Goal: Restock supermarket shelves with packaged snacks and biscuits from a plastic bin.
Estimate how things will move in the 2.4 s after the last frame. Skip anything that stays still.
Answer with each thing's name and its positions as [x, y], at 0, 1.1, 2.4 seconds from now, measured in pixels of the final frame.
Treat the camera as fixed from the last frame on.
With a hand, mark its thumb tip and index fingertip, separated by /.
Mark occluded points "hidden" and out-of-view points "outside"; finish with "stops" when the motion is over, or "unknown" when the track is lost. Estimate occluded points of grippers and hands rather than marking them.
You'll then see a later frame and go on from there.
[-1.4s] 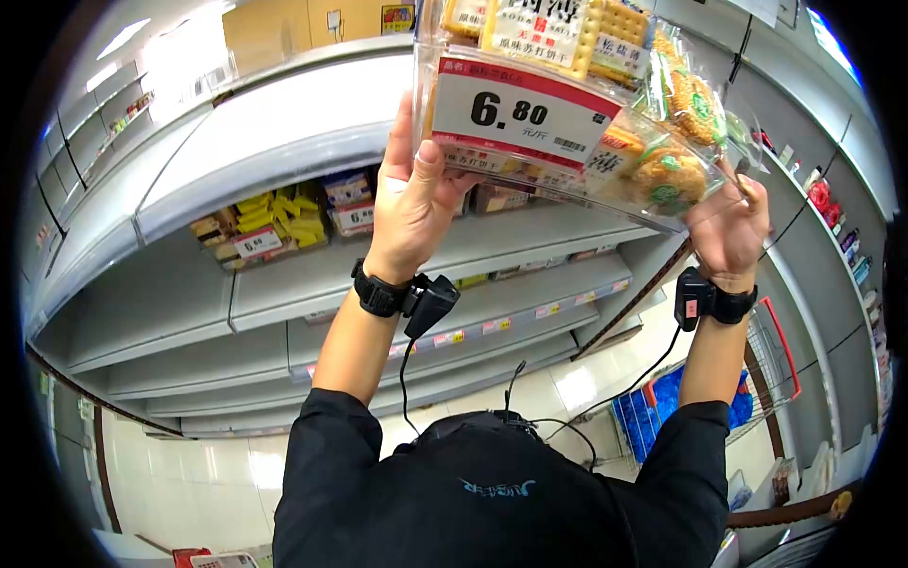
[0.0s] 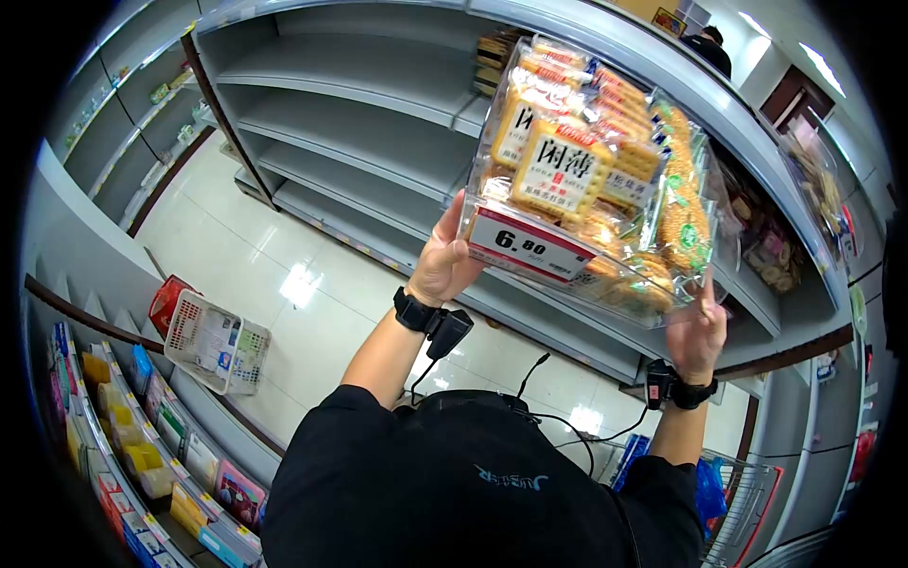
clear plastic bin of packaged biscuits: [596, 182] [526, 156] [561, 126]
left hand: [463, 243]/[466, 183] [430, 177]/[434, 157] [520, 125]/[518, 115]
right hand: [708, 302]/[698, 248] [593, 213]/[596, 196] [583, 171]/[610, 171]

